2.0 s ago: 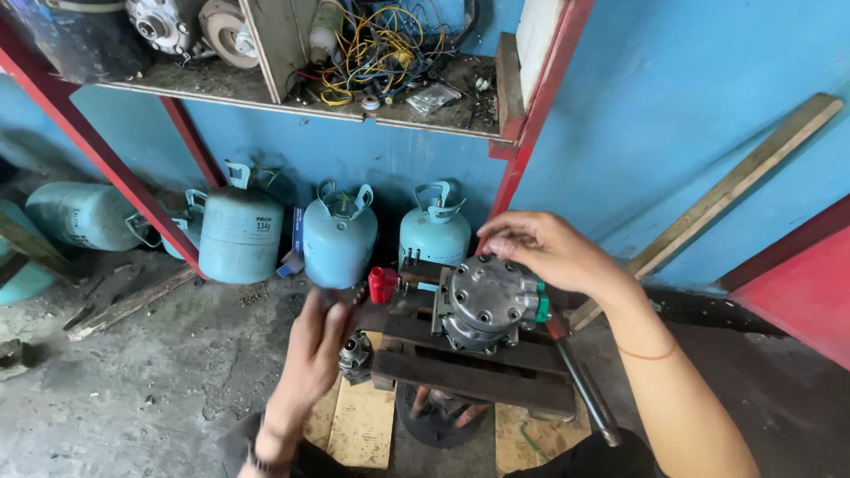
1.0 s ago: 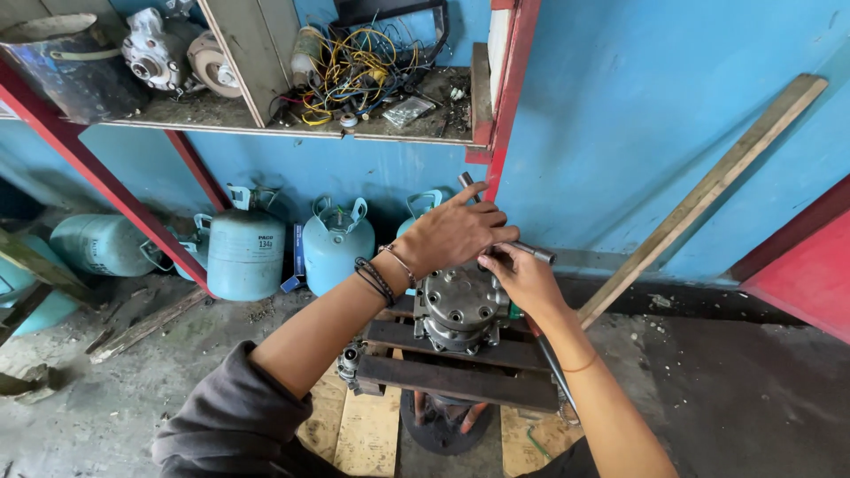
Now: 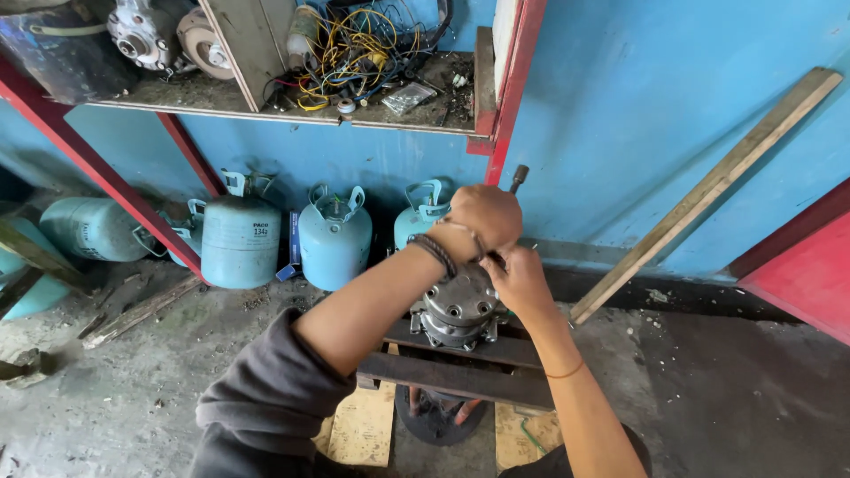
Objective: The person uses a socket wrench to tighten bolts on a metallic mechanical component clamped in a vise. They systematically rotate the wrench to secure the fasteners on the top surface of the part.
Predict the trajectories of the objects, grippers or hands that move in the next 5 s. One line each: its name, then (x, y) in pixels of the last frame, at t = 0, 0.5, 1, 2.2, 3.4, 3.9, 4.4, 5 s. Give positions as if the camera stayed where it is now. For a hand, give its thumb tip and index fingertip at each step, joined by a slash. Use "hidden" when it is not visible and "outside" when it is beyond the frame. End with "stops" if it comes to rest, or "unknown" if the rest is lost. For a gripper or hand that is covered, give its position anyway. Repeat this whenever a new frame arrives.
Y-shaped metal socket wrench: (502, 220) (492, 230) (493, 224) (494, 227) (488, 219) (486, 226) (495, 219) (485, 222)
left hand: (502, 225)/(493, 222) (476, 211)/(521, 177) (487, 231)/(492, 226) (491, 228)/(499, 216) (491, 209)/(511, 193) (480, 202)/(474, 192) (487, 229)/(478, 210) (478, 220)/(483, 204)
right hand: (482, 259)/(498, 273) (471, 259)/(472, 256) (471, 259)/(474, 259) (472, 251)/(478, 243) (469, 258)/(476, 249) stops

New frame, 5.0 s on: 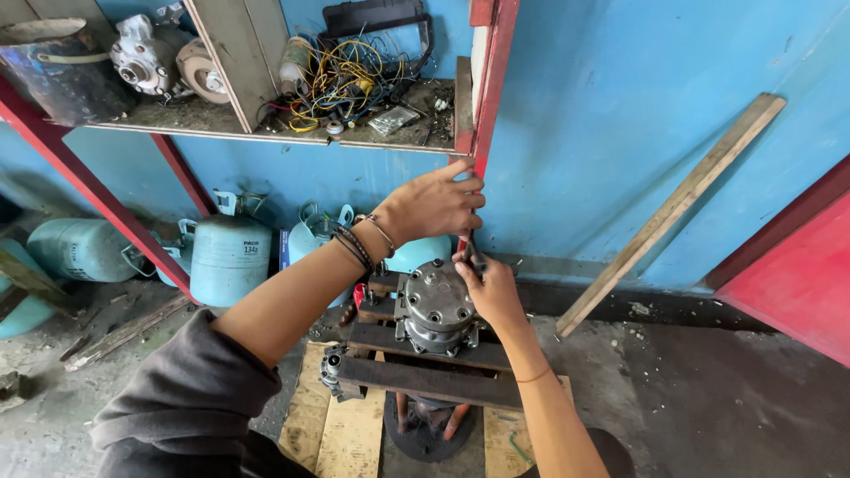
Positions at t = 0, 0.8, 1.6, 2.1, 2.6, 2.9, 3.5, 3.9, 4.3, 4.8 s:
left hand: (462, 233)/(467, 218) (472, 215)/(459, 213) (479, 222)/(467, 221) (473, 248)/(476, 232) (494, 230)/(471, 210) (479, 222)/(465, 218) (468, 245)/(465, 228) (473, 226)/(457, 216) (461, 219)/(505, 199) (468, 231)/(472, 224)

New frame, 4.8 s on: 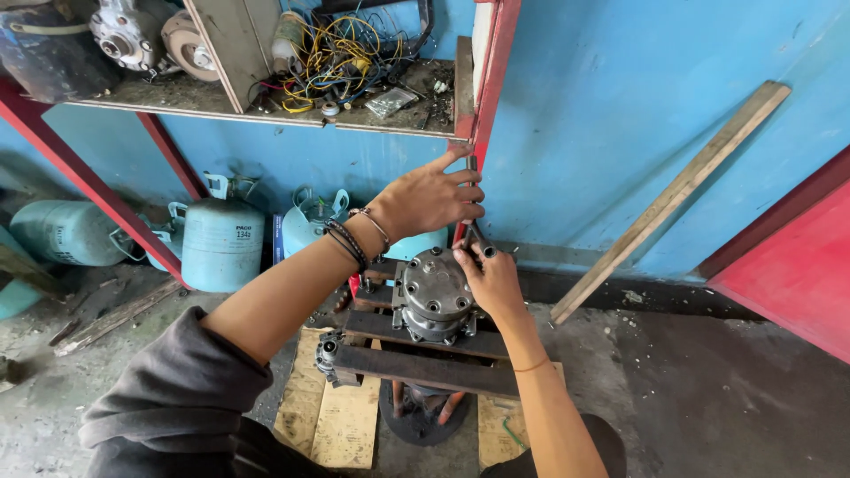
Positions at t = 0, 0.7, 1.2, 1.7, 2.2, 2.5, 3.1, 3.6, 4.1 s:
left hand: (467, 217)/(470, 209) (484, 208)/(475, 213) (468, 205)/(486, 196) (467, 213)/(458, 212) (470, 202)/(467, 203) (463, 208)/(474, 211) (475, 214)/(461, 232) (464, 220)/(485, 207) (472, 211)/(465, 213)

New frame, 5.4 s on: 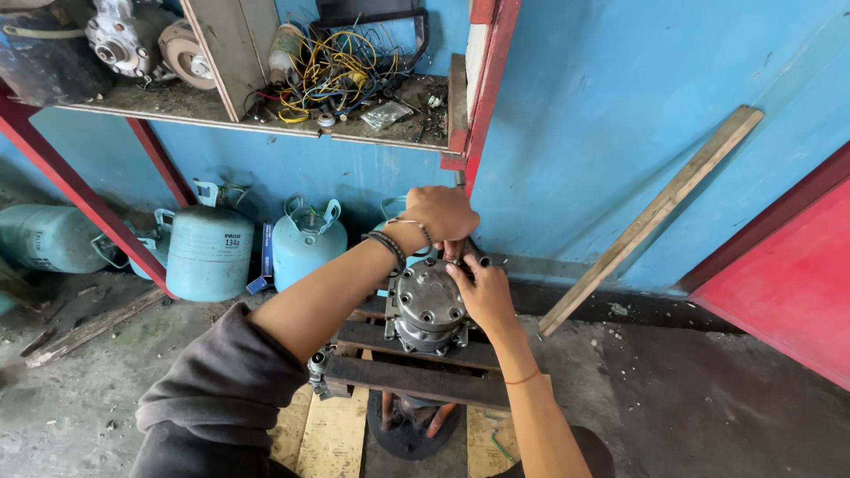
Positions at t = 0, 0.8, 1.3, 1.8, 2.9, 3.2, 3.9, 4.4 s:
left hand: (472, 220)/(451, 220) (475, 240)/(455, 228) (468, 217)/(446, 218) (469, 243)/(457, 228) (468, 239)/(465, 226) (478, 228)/(461, 225) (466, 243)/(467, 228) (479, 220)/(455, 220)

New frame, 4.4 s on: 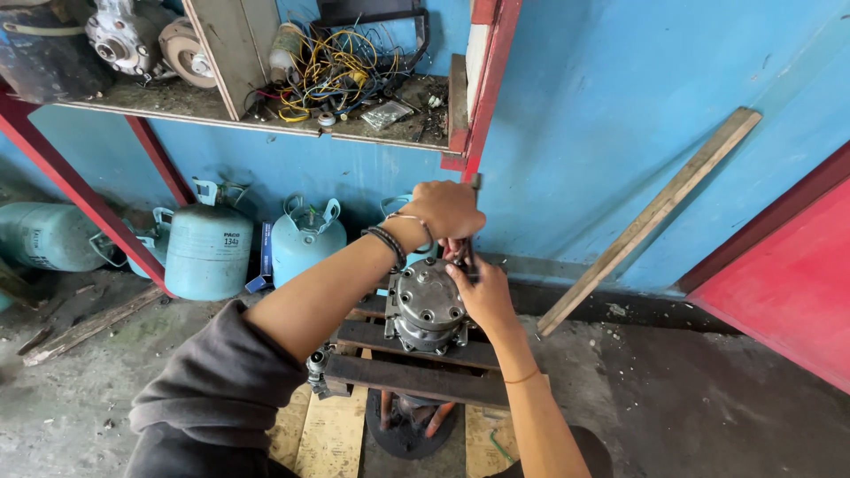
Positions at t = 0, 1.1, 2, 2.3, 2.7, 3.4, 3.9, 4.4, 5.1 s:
left hand: (480, 222)/(456, 222) (473, 238)/(465, 230) (463, 221)/(461, 207) (462, 229)/(487, 216) (476, 238)/(458, 230) (467, 224)/(450, 222) (464, 245)/(461, 229) (463, 228)/(447, 228) (475, 250)/(485, 235)

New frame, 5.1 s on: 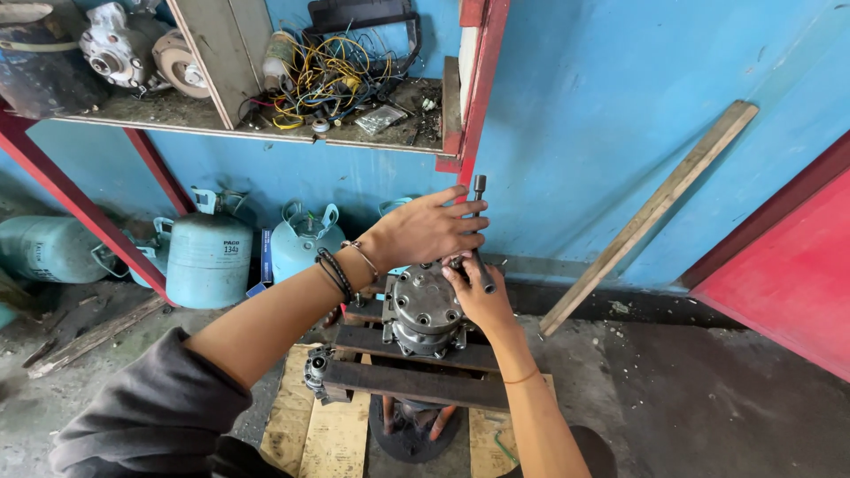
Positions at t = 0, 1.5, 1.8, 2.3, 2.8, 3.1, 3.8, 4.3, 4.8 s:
Y-shaped metal socket wrench: (473, 239) (460, 235) (466, 236) (463, 237) (461, 235) (458, 239) (455, 235) (463, 235) (465, 233)
left hand: (472, 249)/(482, 233) (454, 244)/(465, 230) (472, 239)/(449, 234) (474, 236)/(469, 248) (458, 232)/(490, 203) (476, 242)/(465, 236) (466, 223)/(448, 226) (478, 219)/(444, 207) (467, 247)/(473, 235)

